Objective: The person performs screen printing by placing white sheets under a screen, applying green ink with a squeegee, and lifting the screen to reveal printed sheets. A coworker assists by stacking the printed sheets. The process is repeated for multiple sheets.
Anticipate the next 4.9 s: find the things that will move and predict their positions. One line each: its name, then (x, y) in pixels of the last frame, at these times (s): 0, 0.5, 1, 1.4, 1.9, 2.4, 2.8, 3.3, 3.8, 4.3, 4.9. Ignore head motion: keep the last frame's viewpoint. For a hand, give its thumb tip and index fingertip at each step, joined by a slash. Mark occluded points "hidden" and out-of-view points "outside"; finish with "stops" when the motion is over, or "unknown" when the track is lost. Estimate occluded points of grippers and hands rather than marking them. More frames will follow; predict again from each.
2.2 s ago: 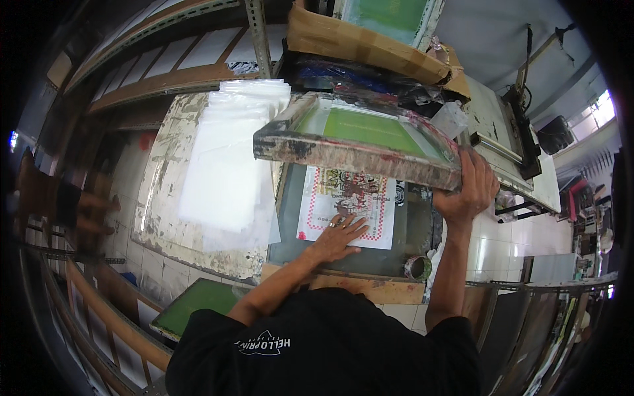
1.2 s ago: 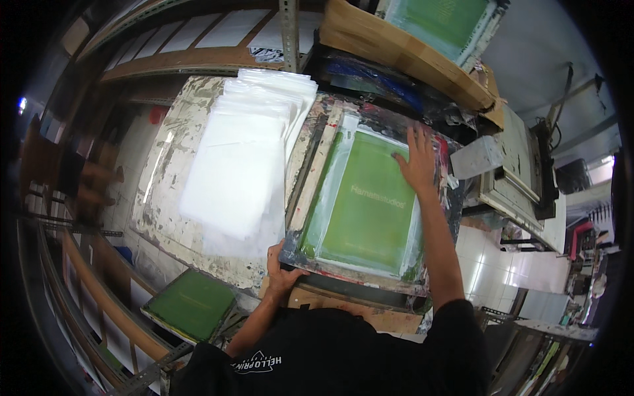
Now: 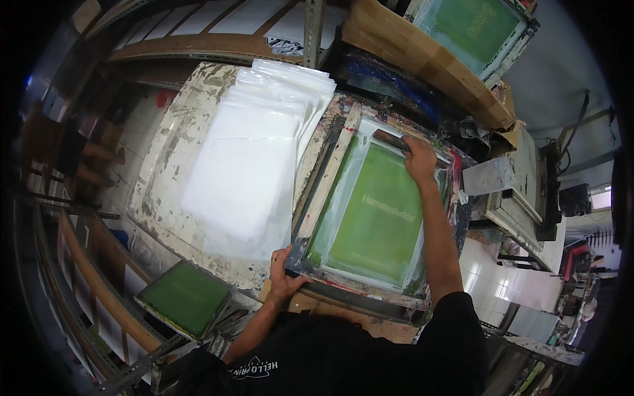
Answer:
wooden printing screen with green mesh: (378, 208) (383, 206) (382, 209) (379, 210) (379, 207) (379, 208) (395, 213) (444, 192) (434, 158) (432, 137) (439, 144)
ink-stained dark red squeegee: (404, 147) (361, 278) (365, 273) (393, 181) (407, 132) (424, 165) (409, 327) (516, 301) (506, 188) (497, 135) (500, 160)
printed sheet with red checkered border: hidden hidden hidden hidden hidden hidden hidden (377, 208) (268, 262) (241, 303) hidden
left hand: (317, 280)/(290, 245) (317, 276)/(291, 242) (313, 272)/(293, 240) (310, 277)/(293, 246) (312, 276)/(292, 246) (311, 277)/(289, 247) (326, 259)/(291, 221) (332, 223)/(320, 214) (233, 302)/(233, 294) (247, 340)/(245, 336) (266, 240)/(257, 220)
right hand: (408, 153)/(405, 137) (378, 266)/(371, 252) (367, 270)/(367, 238) (394, 194)/(399, 166) (412, 144)/(411, 124) (426, 170)/(431, 147) (411, 264)/(411, 233) (476, 177)/(478, 133) (484, 130)/(483, 91) (498, 108)/(493, 78) (499, 131)/(495, 95)

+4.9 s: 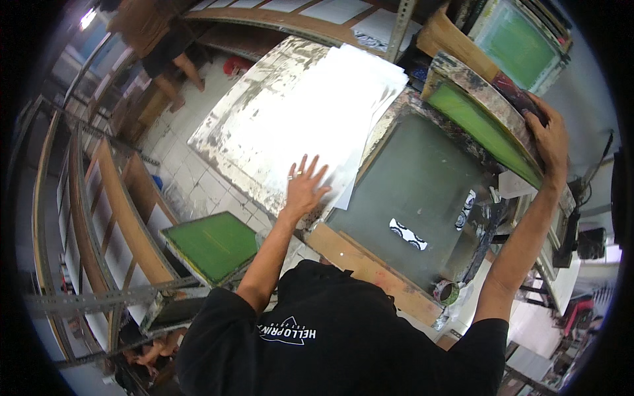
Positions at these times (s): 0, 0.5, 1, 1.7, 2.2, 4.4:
wooden printing screen with green mesh: (487, 121) (494, 116) (507, 120) (513, 127) (509, 127) (512, 153)
ink-stained dark red squeegee: (521, 99) (520, 98) (509, 90) hidden hidden hidden
blank translucent white sheet: (322, 148) (404, 144) (454, 175) (461, 184) (465, 182) (456, 212)
left hand: (327, 189)/(323, 170) (402, 202)/(410, 179) (436, 237)/(450, 214) (442, 234)/(455, 212) (439, 230)/(453, 210) (388, 230)/(381, 225)

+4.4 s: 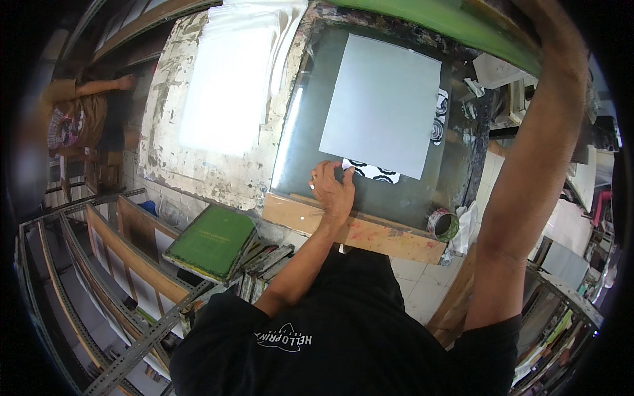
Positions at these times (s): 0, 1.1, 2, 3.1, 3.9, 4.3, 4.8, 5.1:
wooden printing screen with green mesh: (456, 24) (381, 75) (380, 101) (393, 78) (406, 63) (406, 68) (460, 23) (460, 23)
ink-stained dark red squeegee: hidden (384, 121) (398, 33) (404, 9) (404, 9) (404, 9) (404, 9) hidden
left hand: (350, 170)/(339, 167) (308, 140)/(255, 100) (320, 182)/(290, 158) (303, 117)/(251, 88) (306, 80)/(253, 53) (294, 84)/(255, 68) (298, 115)/(273, 101) (343, 170)/(332, 163)
right hand: outside (400, 121)/(396, 80) (401, 58)/(396, 27) (392, 203)/(401, 194) (393, 176)/(401, 178) (395, 176)/(401, 178) (393, 180)/(398, 182) (385, 182)/(391, 180)

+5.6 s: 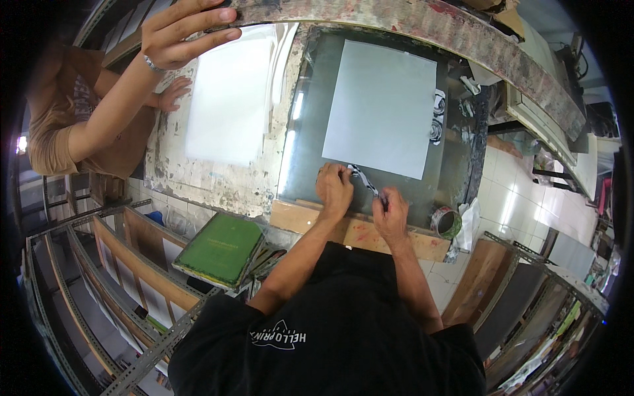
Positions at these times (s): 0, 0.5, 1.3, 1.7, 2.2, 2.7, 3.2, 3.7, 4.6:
right hand: (377, 197)/(383, 192) (396, 184)/(407, 183) (395, 181)/(412, 182) stops

